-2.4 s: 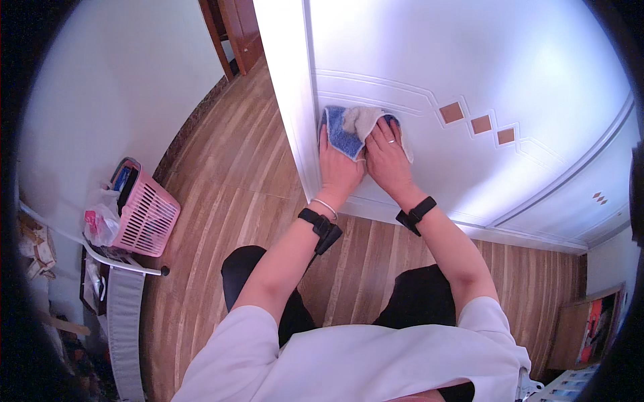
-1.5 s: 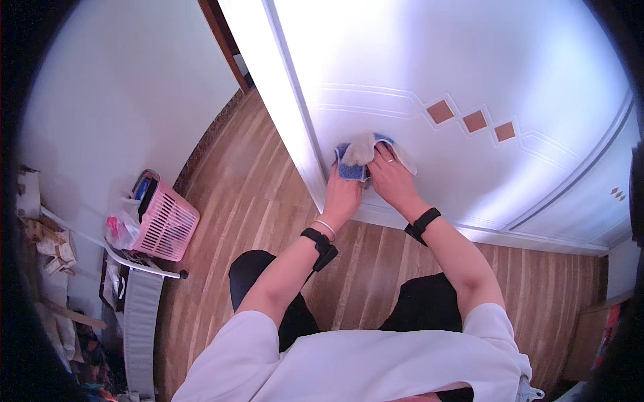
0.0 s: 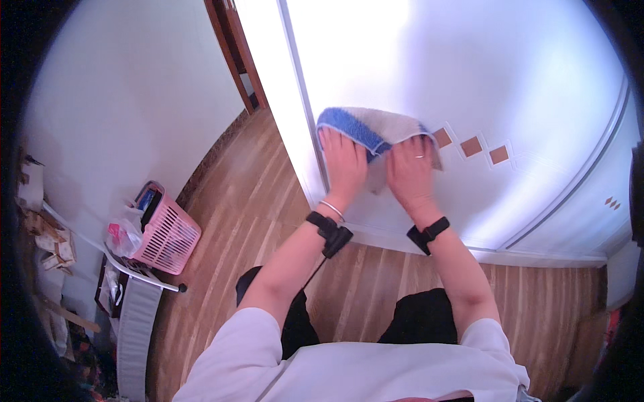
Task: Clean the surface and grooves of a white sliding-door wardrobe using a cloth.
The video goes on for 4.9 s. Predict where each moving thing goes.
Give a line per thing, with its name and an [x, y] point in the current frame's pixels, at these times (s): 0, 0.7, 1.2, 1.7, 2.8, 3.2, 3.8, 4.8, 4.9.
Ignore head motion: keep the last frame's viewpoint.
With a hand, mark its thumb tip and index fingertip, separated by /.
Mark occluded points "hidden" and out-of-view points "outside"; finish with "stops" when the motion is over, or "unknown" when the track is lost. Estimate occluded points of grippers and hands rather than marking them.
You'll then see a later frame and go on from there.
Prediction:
blue and grey cleaning cloth: [377, 134] [267, 8] [309, 155] hidden [328, 230] [311, 168] [313, 233] [320, 223] [323, 224]
left hand: [364, 144]/[351, 124] [281, 25]/[264, 5] [313, 158]/[309, 136] outside [322, 231]/[320, 223] [299, 152]/[296, 142] [327, 230]/[326, 227] [325, 222]/[330, 220] [329, 223]/[333, 221]
right hand: [393, 156]/[395, 132] [270, 33]/[266, 6] [322, 169]/[312, 146] unknown

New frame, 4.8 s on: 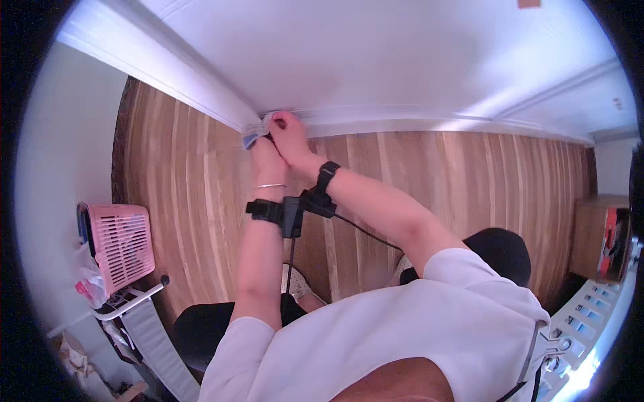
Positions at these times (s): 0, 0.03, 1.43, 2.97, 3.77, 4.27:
blue and grey cleaning cloth: [256, 133] [260, 132] [518, 82] [331, 129] [400, 126] [481, 123]
left hand: [262, 128]/[268, 122] [267, 129]/[272, 123] [520, 76]/[524, 78] [321, 140]/[327, 127] [391, 136]/[395, 121] [401, 65]/[445, 58]
right hand: [275, 121]/[274, 118] [276, 123]/[277, 119] [521, 96]/[514, 74] [348, 138]/[341, 123] [407, 134]/[399, 126] [464, 113]/[485, 113]

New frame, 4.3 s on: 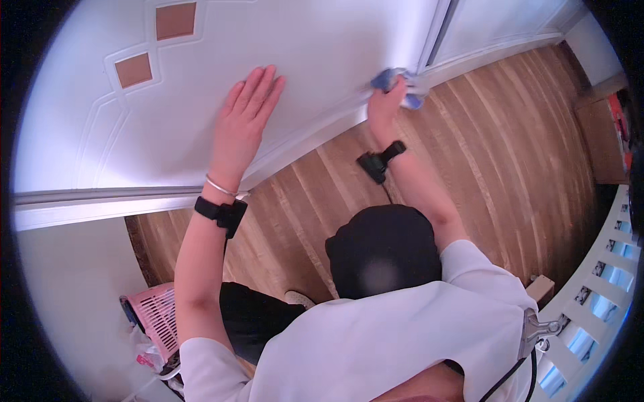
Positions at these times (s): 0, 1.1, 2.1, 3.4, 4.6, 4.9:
blue and grey cleaning cloth: [401, 85] [353, 63] [396, 68] [371, 55] [369, 48] [405, 1]
left hand: [256, 107]/[281, 75] [246, 109]/[273, 80] [257, 105]/[280, 78] [283, 93]/[301, 68] [292, 95]/[309, 71] [291, 91]/[310, 67]
right hand: [378, 87]/[399, 74] [366, 51]/[369, 44] [414, 55]/[413, 55] [383, 40]/[382, 40] [390, 6]/[391, 9] outside

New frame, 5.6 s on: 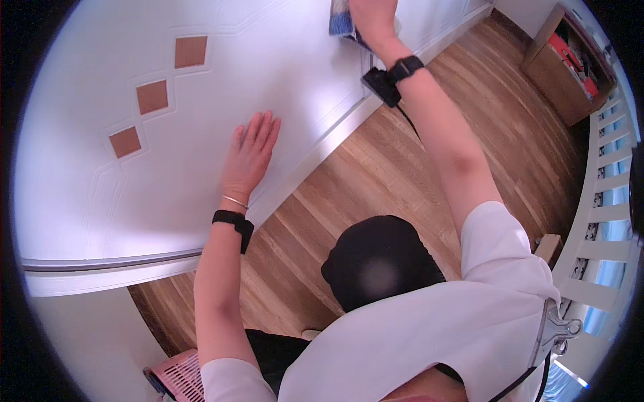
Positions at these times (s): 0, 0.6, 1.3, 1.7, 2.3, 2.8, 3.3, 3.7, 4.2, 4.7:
blue and grey cleaning cloth: [343, 20] [362, 107] [337, 120] [344, 116] [273, 193] [280, 154] [247, 76] [288, 151] [265, 125] [233, 147]
left hand: [263, 143]/[275, 119] [270, 140]/[284, 117] [260, 148]/[274, 124] [264, 148]/[276, 122] [274, 205]/[264, 198] [298, 174]/[282, 162] [236, 106]/[233, 89] [279, 173]/[285, 159] [254, 155]/[261, 135] [229, 181]/[229, 162]
right hand: outside [362, 98]/[367, 95] [319, 126]/[325, 117] [325, 125]/[331, 116] [267, 179]/[264, 174] [277, 134]/[274, 128] [260, 77]/[262, 60] [295, 145]/[295, 138] [276, 119]/[278, 111] [239, 134]/[243, 121]

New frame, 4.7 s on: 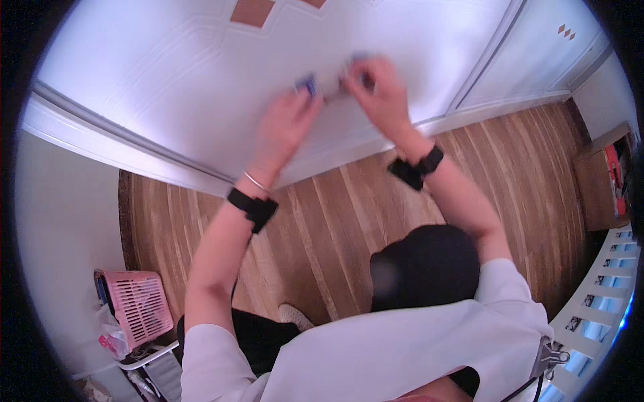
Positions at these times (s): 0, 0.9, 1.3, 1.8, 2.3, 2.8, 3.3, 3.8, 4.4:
blue and grey cleaning cloth: [330, 87] [336, 134] [255, 170] [305, 156] [332, 146] [241, 181] [378, 168] [362, 145] [450, 108]
left hand: [303, 120]/[317, 100] [320, 157]/[329, 142] [250, 187]/[252, 176] [302, 169]/[301, 161] [327, 158]/[327, 151] [249, 191]/[251, 189] [373, 178]/[376, 175] [352, 148]/[352, 133] [300, 122]/[326, 107]
right hand: [345, 79]/[355, 70] [351, 130]/[352, 123] [276, 172]/[269, 168] [321, 164]/[308, 149] [343, 149]/[337, 134] [252, 194]/[243, 182] [385, 167]/[387, 165] [366, 144]/[367, 132] [455, 108]/[461, 103]

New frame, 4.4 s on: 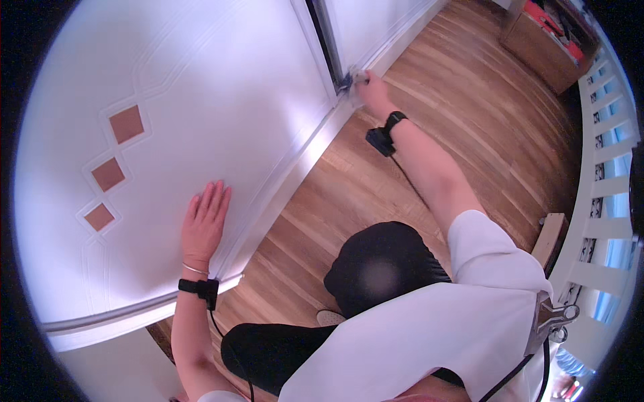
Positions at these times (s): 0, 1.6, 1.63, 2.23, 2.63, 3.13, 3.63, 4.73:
blue and grey cleaning cloth: [352, 85] outside outside outside outside outside hidden hidden
left hand: [215, 212]/[225, 187] [198, 48]/[216, 5] [195, 45]/[214, 4] [170, 41]/[188, 5] [182, 40]/[193, 6] [184, 37]/[195, 4] [192, 44]/[191, 28] [137, 55]/[132, 29]
right hand: [356, 83]/[360, 73] [264, 8]/outside [264, 8]/outside outside outside unknown

